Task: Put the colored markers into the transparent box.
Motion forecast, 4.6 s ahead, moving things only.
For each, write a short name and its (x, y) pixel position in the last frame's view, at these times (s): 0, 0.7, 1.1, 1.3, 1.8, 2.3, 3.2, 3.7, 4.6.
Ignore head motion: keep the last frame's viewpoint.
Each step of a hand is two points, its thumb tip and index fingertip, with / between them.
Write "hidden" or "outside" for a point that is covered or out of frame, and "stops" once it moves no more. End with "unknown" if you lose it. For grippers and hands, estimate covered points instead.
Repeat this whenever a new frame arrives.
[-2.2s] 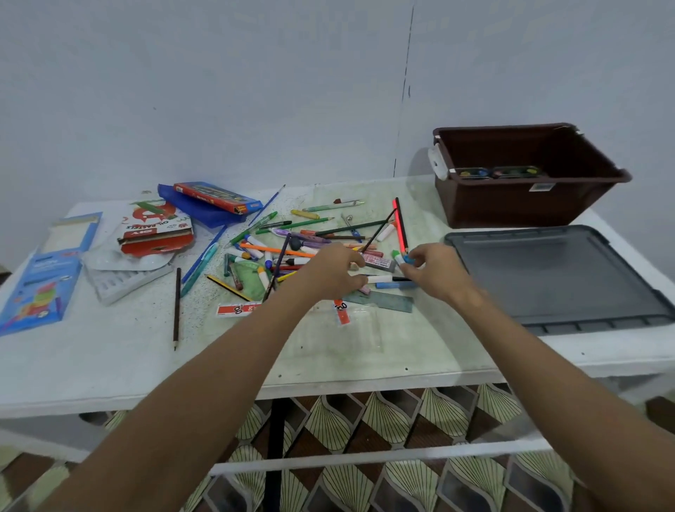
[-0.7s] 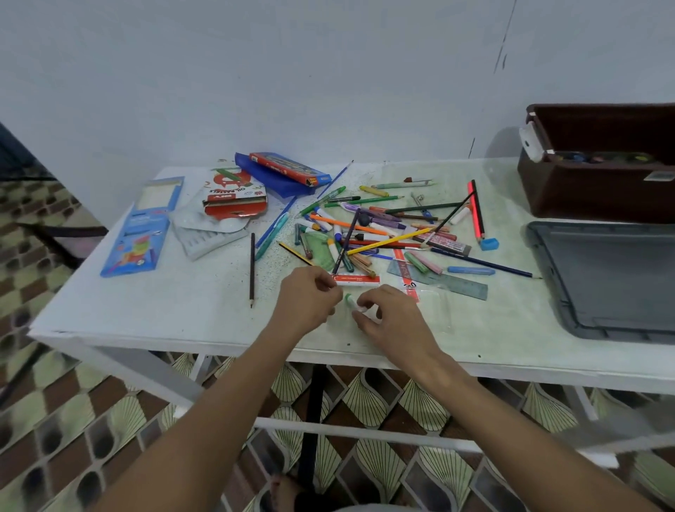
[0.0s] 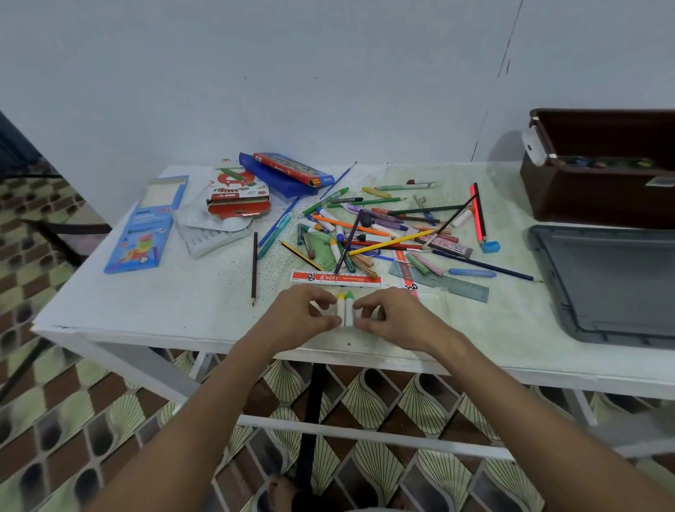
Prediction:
ochre-tipped white marker: hidden hidden hidden (304, 220) (313, 226) (310, 223) (344, 308) (351, 307) (356, 308)
dark blue-tipped white marker: hidden hidden hidden (338, 231) (340, 235) (334, 222) (378, 300) (363, 306) (364, 308)
left hand: (342, 317)/(337, 298) (343, 312)/(343, 295) (308, 241)/(307, 231) (300, 222)/(303, 210) (311, 222)/(315, 220) (308, 224)/(312, 217) (353, 308)/(357, 297) (354, 315)/(358, 298) (352, 302)/(354, 294)
right hand: (354, 318)/(350, 305) (349, 313)/(345, 294) (357, 243)/(348, 237) (347, 230)/(341, 218) (343, 235)/(330, 231) (331, 226)/(329, 221) (369, 295)/(371, 292) (361, 316)/(359, 299) (366, 307)/(362, 291)

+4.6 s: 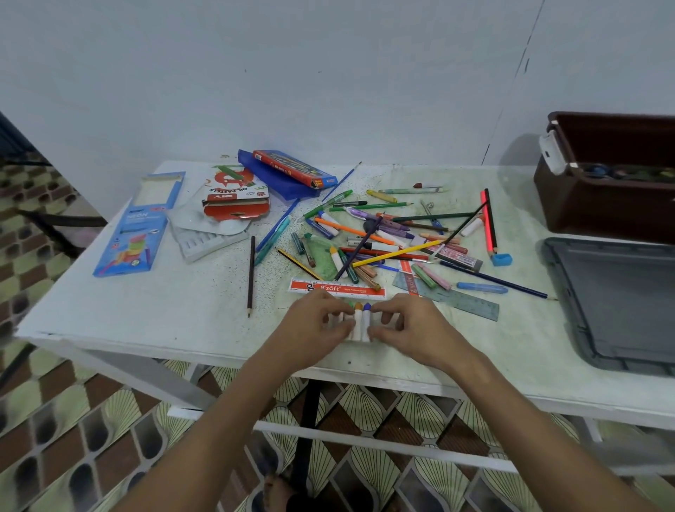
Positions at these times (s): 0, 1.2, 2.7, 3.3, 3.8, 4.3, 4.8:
amber-tipped white marker: (336, 259) (333, 254) hidden (376, 325) stops
left hand: (354, 318)/(356, 309) (342, 256)/(328, 239) (376, 312)/(379, 316) (375, 330)/(375, 318) (376, 326)/(376, 316) (315, 223)/(302, 210) (330, 222)/(320, 224)
right hand: (368, 324)/(364, 305) (382, 251)/(386, 254) (384, 316)/(381, 313) (391, 332)/(381, 316) (385, 334)/(385, 321) (338, 229)/(343, 216) (331, 227)/(336, 217)

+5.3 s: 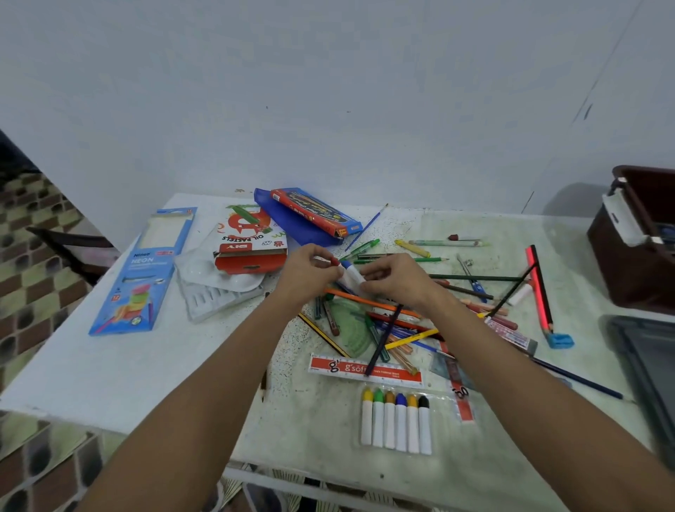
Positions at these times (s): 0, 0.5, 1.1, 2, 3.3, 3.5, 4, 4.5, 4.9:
red-tipped white marker: (340, 272) (384, 357) (406, 388) (442, 436) (435, 423) stops
blue-tipped white marker: (354, 274) (430, 344) (461, 437) (453, 436) (449, 428) stops
left hand: (342, 270)/(332, 262) (388, 347)/(387, 329) (446, 427)/(435, 408) (452, 455)/(445, 408) (452, 442)/(447, 390) (452, 443)/(448, 394) (409, 332)/(407, 313) (361, 260)/(363, 244) (316, 257)/(332, 249)
right hand: (360, 287)/(360, 274) (436, 374)/(435, 349) (467, 455)/(462, 435) (462, 455)/(450, 424) (453, 449)/(445, 406) (455, 449)/(447, 406) (466, 353)/(459, 340) (437, 305)/(438, 292) (427, 306)/(428, 295)

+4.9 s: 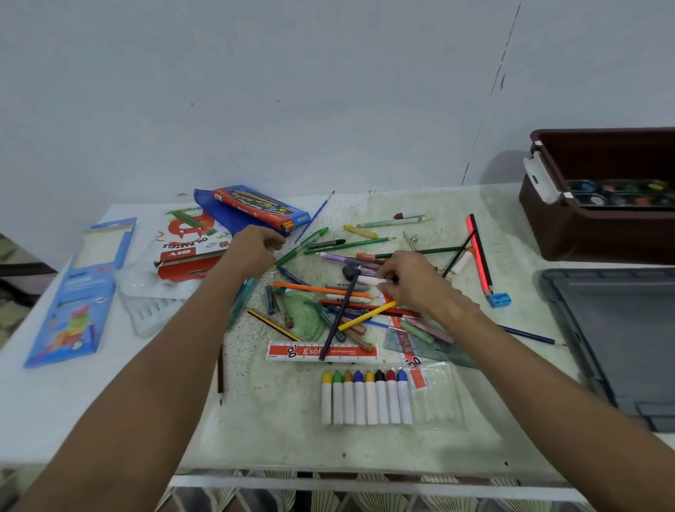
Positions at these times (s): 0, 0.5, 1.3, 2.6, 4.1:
dark green-tipped white marker: hidden hidden (269, 270) hidden (415, 395)
all-white marker: (372, 281) (377, 279) (388, 303) (429, 406) (428, 398)
left hand: (264, 253)/(281, 242) (286, 293)/(290, 287) (274, 279)/(274, 266) (424, 383)/(414, 379) (427, 403)/(418, 366)
right hand: (378, 286)/(378, 275) (388, 282)/(388, 279) (394, 311)/(394, 305) (427, 405)/(427, 385) (429, 414)/(423, 375)

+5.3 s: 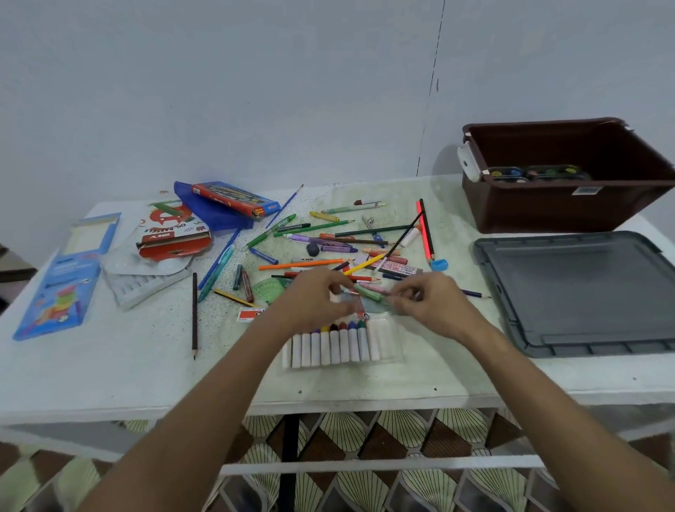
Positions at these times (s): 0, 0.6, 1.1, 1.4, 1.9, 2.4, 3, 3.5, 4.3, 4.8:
brown-tipped white marker: (366, 203) (366, 203) (356, 204) (344, 208) (349, 230) (366, 316) (382, 341) (383, 340) (373, 339) (365, 342)
orange-tipped white marker: (408, 238) (411, 230) (404, 230) (405, 225) (397, 232) (402, 330) (392, 340) (392, 339) (382, 337) (374, 341)
left hand: (361, 301)/(357, 284) (361, 199)/(352, 193) (364, 205)/(358, 207) (354, 208)/(351, 210) (347, 225)/(346, 222) (377, 315)/(370, 310) (376, 330)/(376, 327) (387, 345)/(382, 331) (366, 339)/(365, 317) (300, 360)/(286, 324)
right hand: (390, 299)/(388, 297) (398, 230)/(416, 236) (399, 231)/(407, 229) (398, 228)/(405, 238) (394, 231)/(398, 232) (390, 327)/(397, 332) (397, 337)/(393, 319) (396, 346)/(388, 325) (384, 342)/(377, 320) (313, 269)/(315, 251)

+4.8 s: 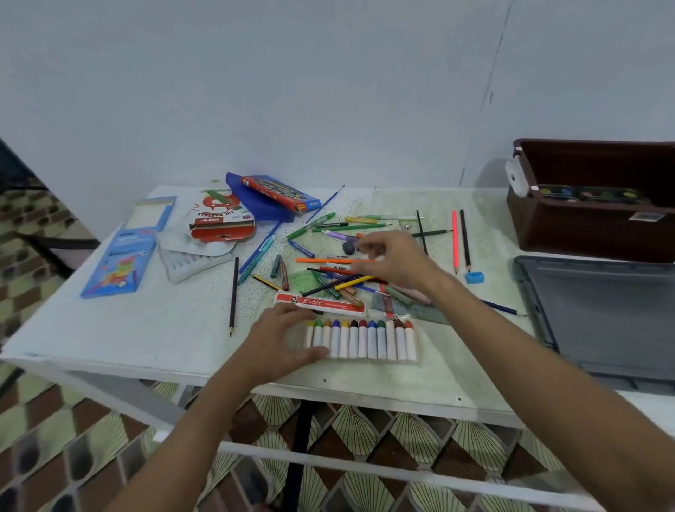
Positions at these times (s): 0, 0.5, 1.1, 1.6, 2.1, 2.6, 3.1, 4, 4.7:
dark blue-tipped white marker: (334, 339) (334, 339) (334, 339) (334, 339) (334, 339) (334, 339) (334, 339) (328, 342) (299, 317)
amber-tipped white marker: (344, 339) (344, 339) (344, 339) (344, 339) (344, 339) (344, 339) (344, 339) (335, 343) (309, 317)
black-tipped white marker: (353, 340) (353, 340) (353, 340) (353, 340) (353, 340) (353, 340) (353, 340) (345, 343) (319, 318)
red-tipped white marker: (363, 340) (363, 340) (363, 340) (363, 340) (363, 340) (363, 340) (363, 340) (354, 342) (329, 318)
blue-tipped white marker: (372, 340) (372, 340) (372, 340) (372, 340) (372, 340) (372, 340) (372, 340) (363, 342) (339, 318)
dark green-tipped white marker: (382, 340) (382, 340) (382, 340) (382, 340) (382, 340) (382, 340) (382, 340) (373, 342) (349, 317)
all-white marker: (391, 341) (391, 341) (391, 341) (391, 341) (391, 341) (391, 341) (391, 341) (382, 342) (359, 316)
brown-tipped white marker: (401, 341) (401, 341) (401, 341) (401, 341) (401, 341) (401, 341) (401, 341) (392, 342) (370, 316)
orange-tipped white marker: (410, 342) (410, 342) (410, 342) (410, 342) (410, 342) (410, 342) (410, 342) (401, 341) (380, 315)
transparent plastic marker tray: (359, 340) (359, 340) (359, 340) (359, 340) (359, 340) (359, 340) (359, 340) (350, 343) (326, 318)
blue and red cardboard box: (281, 193) (281, 193) (277, 192) (280, 194) (337, 205) (528, 221) (462, 303) (457, 307) (449, 310)
left hand: (329, 349)/(319, 315) (289, 320)/(280, 305) (289, 323)/(282, 306) (289, 323)/(283, 305) (289, 323)/(283, 308) (289, 322)/(281, 307) (312, 333)/(301, 303) (354, 367)/(352, 317) (330, 340)/(334, 295)
right hand: (351, 265)/(354, 248) (307, 225)/(309, 202) (298, 218)/(297, 201) (308, 202)/(302, 206) (375, 178)/(369, 185) (528, 180)/(519, 182) (398, 281)/(402, 266) (434, 341)/(434, 275) (436, 352)/(428, 284)

